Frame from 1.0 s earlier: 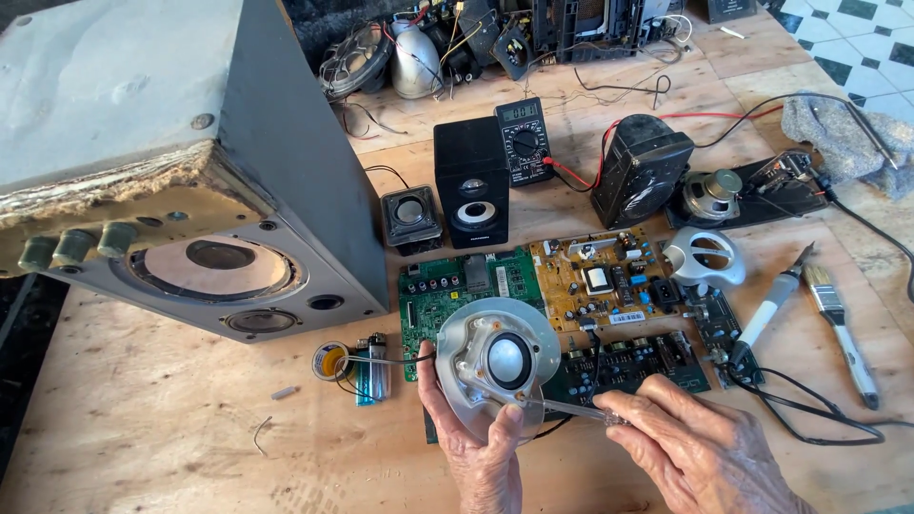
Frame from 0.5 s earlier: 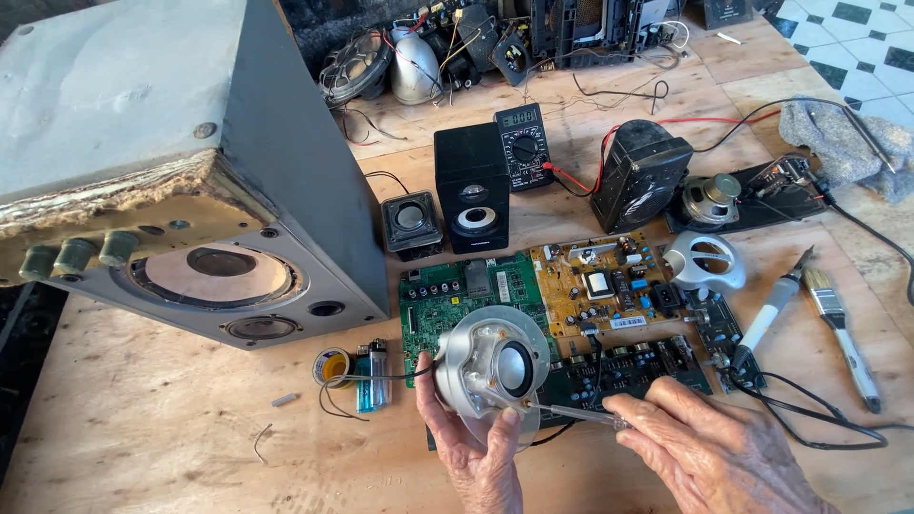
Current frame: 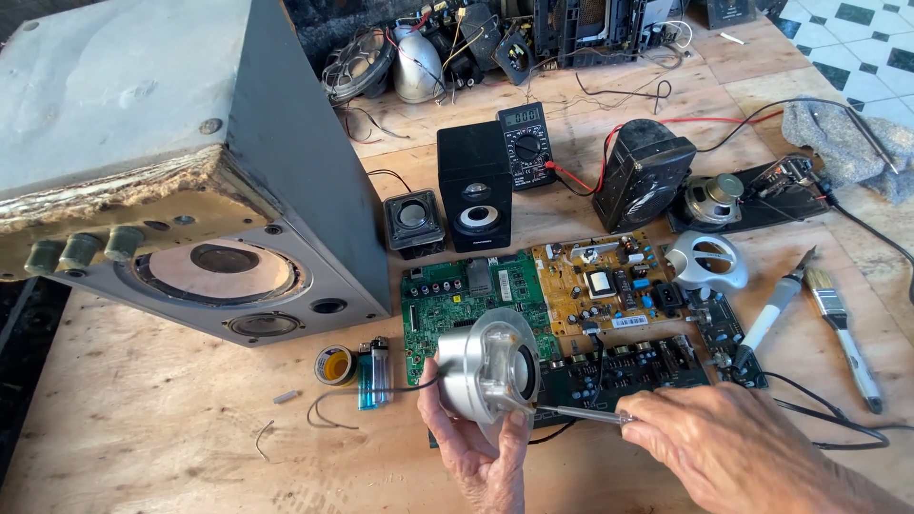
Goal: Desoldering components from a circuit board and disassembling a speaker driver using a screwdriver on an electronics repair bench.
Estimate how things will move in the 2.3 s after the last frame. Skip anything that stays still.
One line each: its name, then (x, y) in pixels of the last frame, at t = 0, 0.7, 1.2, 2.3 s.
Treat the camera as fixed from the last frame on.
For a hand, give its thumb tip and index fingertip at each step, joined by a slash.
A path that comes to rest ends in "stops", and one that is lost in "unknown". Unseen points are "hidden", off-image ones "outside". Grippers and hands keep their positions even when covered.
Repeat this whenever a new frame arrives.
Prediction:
round silver speaker with clear rim: (488, 371) (507, 366) (507, 365) (503, 372)
small clear-handled screwdriver: (591, 414) (583, 410) (603, 404) (573, 386)
left hand: (513, 412)/(427, 364) (520, 402)/(442, 353) (523, 401)/(443, 354) (539, 407)/(449, 370)
right hand: (630, 432)/(634, 414) (620, 430)/(605, 386) (619, 413)/(655, 414) (559, 395)/(572, 403)

